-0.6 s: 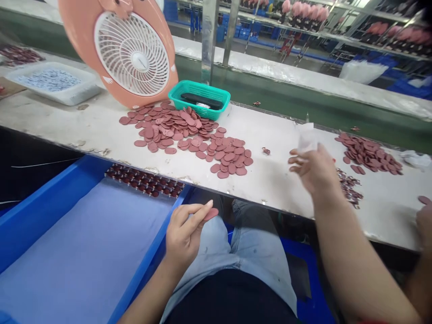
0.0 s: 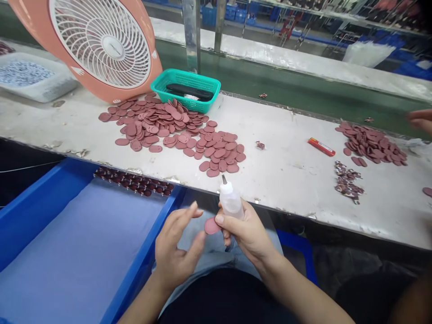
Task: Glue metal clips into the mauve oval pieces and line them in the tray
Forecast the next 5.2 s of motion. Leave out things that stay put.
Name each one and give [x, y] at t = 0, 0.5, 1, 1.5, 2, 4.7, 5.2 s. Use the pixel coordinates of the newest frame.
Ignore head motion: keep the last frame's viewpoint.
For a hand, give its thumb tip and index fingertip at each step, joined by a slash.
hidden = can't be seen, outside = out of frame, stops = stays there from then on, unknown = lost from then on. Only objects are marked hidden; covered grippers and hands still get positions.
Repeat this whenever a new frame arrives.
translucent glue bottle: [231, 200] [236, 199] [222, 207] [274, 218] [272, 250] [282, 125] [283, 126]
mauve oval piece: [212, 226] [210, 224] [200, 229] [189, 225] [199, 232] hidden hidden
small metal clip: hidden hidden hidden hidden hidden [231, 73] [235, 82]
left hand: [203, 229]/[198, 205] [208, 222]/[213, 220] [211, 242]/[203, 222] [180, 225]/[194, 210] [196, 236]/[203, 217] unknown
right hand: [213, 217]/[219, 208] [217, 216]/[226, 207] [208, 220]/[214, 208] [310, 222]/[269, 204] [257, 269]/[248, 227] [282, 117]/[289, 112] [227, 72]/[232, 69]

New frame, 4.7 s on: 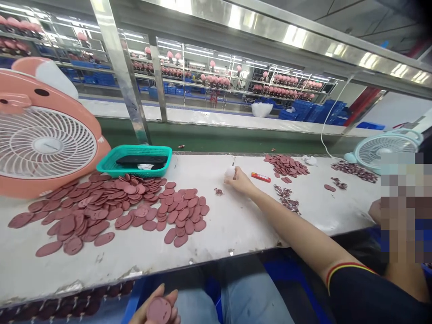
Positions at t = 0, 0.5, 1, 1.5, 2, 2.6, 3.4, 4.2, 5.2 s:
small metal clip: [181, 148] [187, 148] [183, 142] [177, 317] outside outside outside outside outside
right hand: [229, 169]/[232, 164] [179, 143]/[182, 140] [184, 147]/[183, 147] outside/[172, 323] outside outside outside outside outside

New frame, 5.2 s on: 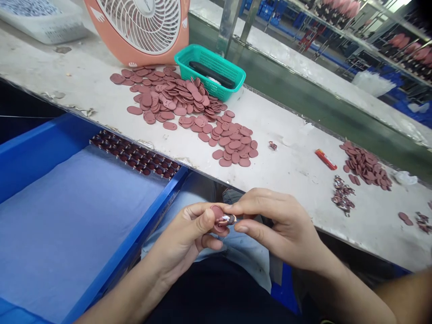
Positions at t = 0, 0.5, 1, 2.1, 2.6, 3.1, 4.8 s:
mauve oval piece: [218, 217] [214, 217] [203, 187] [141, 177] hidden hidden hidden
mauve oval piece: [217, 154] [217, 154] [217, 154] [217, 154] [217, 154] [224, 165] [214, 213]
small metal clip: [227, 220] [221, 219] [203, 196] hidden hidden hidden hidden
left hand: [221, 210]/[228, 216] [217, 211]/[217, 222] [189, 204]/[184, 202] [149, 177]/[145, 177] [149, 171]/[141, 171] [217, 181]/[227, 168] [219, 225]/[213, 202]
right hand: [235, 228]/[225, 212] [227, 224]/[218, 218] [209, 202]/[207, 195] [205, 210]/[200, 206] [242, 195]/[242, 187] unknown

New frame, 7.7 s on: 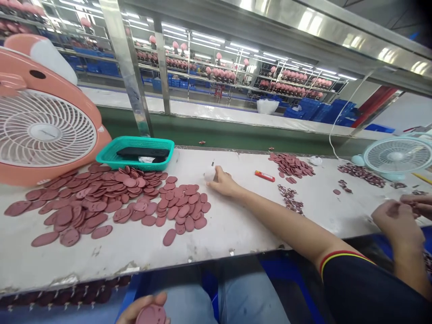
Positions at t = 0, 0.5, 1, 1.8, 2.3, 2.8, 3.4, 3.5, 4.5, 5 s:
mauve oval piece: hidden hidden [164, 306] outside outside outside outside outside outside outside
small metal clip: [202, 142] [209, 142] [231, 157] outside outside outside outside outside outside outside
right hand: [206, 180]/[206, 173] [208, 139]/[209, 138] [233, 157]/[228, 155] outside outside outside outside outside outside outside

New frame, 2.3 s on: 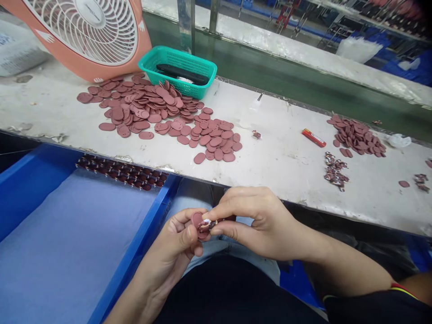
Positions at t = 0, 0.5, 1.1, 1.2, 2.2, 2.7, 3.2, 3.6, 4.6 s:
mauve oval piece: [200, 225] [197, 225] [197, 218] [196, 217] [190, 222] [184, 209] [155, 198] [144, 192] [140, 188]
small metal clip: [207, 224] [202, 228] [203, 219] [201, 219] [190, 224] [184, 210] [136, 207] [138, 191] hidden
left hand: [196, 229]/[204, 218] [196, 229]/[200, 222] [196, 219]/[201, 211] [194, 220]/[200, 212] [187, 229]/[194, 216] [175, 217]/[188, 194] [155, 209]/[150, 211] [145, 191]/[143, 194] [143, 186]/[139, 189]
right hand: [212, 231]/[203, 228] [209, 233]/[202, 232] [205, 226]/[203, 228] [204, 226]/[201, 227] [198, 228]/[193, 227] [194, 215]/[189, 209] [157, 214]/[152, 206] [182, 226]/[176, 222] [254, 147]/[255, 139]

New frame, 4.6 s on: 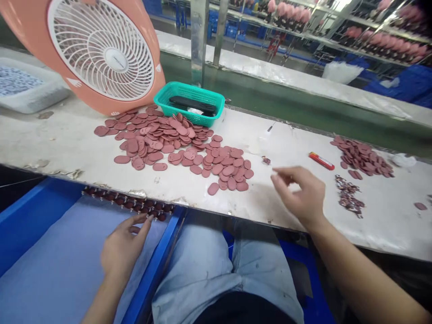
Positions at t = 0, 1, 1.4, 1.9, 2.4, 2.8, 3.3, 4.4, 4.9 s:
translucent glue bottle: [265, 137] [249, 231] [265, 236] [282, 259] [310, 295] [308, 296] [306, 291] [317, 241] [269, 132]
mauve oval piece: [213, 188] [224, 258] [214, 257] [217, 262] [218, 266] [218, 266] [216, 267] [204, 254] hidden
left hand: [155, 215]/[149, 217] [219, 240]/[225, 243] [211, 248]/[222, 239] [216, 265]/[217, 243] [219, 269]/[221, 248] [219, 270]/[219, 249] [218, 272]/[218, 249] [212, 252]/[203, 237] unknown
right hand: [271, 178]/[272, 170] [231, 267]/[234, 239] [263, 250]/[259, 218] unknown

